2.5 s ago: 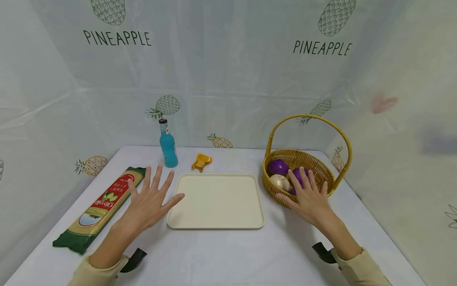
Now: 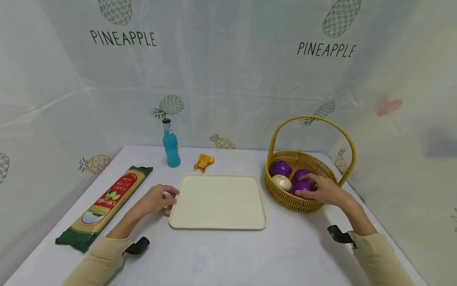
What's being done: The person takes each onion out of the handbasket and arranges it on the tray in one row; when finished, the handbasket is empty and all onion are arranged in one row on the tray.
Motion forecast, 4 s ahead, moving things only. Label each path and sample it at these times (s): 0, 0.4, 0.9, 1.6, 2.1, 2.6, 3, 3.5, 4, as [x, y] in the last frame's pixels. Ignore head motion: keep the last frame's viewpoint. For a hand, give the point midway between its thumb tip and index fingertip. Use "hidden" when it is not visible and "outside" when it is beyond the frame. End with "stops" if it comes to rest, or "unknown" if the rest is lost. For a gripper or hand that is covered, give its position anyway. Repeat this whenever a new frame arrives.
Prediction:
purple onion: [302, 189] [293, 179] [263, 172] [216, 179] [198, 179] [190, 178] stops
right hand: [303, 188] [295, 178] [261, 172] [212, 180] [195, 180] [187, 179] [186, 179] [200, 178] [250, 173]

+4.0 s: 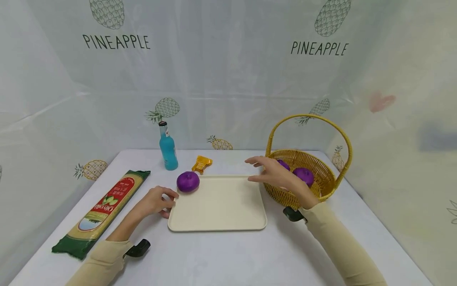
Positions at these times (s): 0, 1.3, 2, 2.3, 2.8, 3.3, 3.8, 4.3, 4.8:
white onion with purple base: [279, 182] [279, 182] [279, 181] [281, 176] [275, 171] [257, 172] [237, 179] [217, 182] [208, 179]
right hand: [248, 172] [282, 183] [282, 183] [284, 178] [278, 173] [259, 175] [236, 181] [216, 183] [208, 182]

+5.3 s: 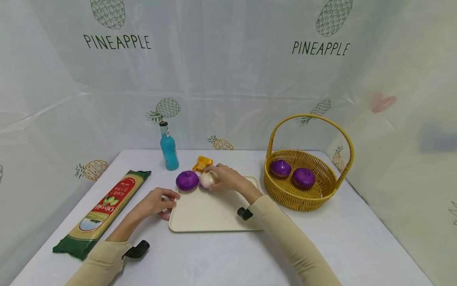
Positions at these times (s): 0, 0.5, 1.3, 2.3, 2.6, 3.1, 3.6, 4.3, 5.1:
purple onion: [303, 178] [303, 178] [303, 178] [303, 178] [303, 178] [303, 176] [296, 172] [267, 167] [238, 177]
right hand: [207, 182] [215, 177] [292, 173] [304, 179] [303, 179] [304, 177] [296, 173] [265, 171] [236, 180]

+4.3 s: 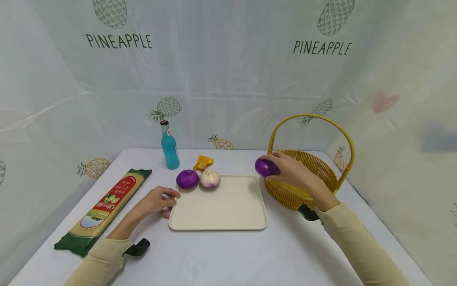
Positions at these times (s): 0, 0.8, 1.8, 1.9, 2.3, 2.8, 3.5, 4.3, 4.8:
purple onion: [266, 167] [238, 176] [230, 179] stops
right hand: [265, 171] [236, 179] [227, 181] [228, 181] [237, 173] [271, 156] [283, 163] [282, 167] [284, 162]

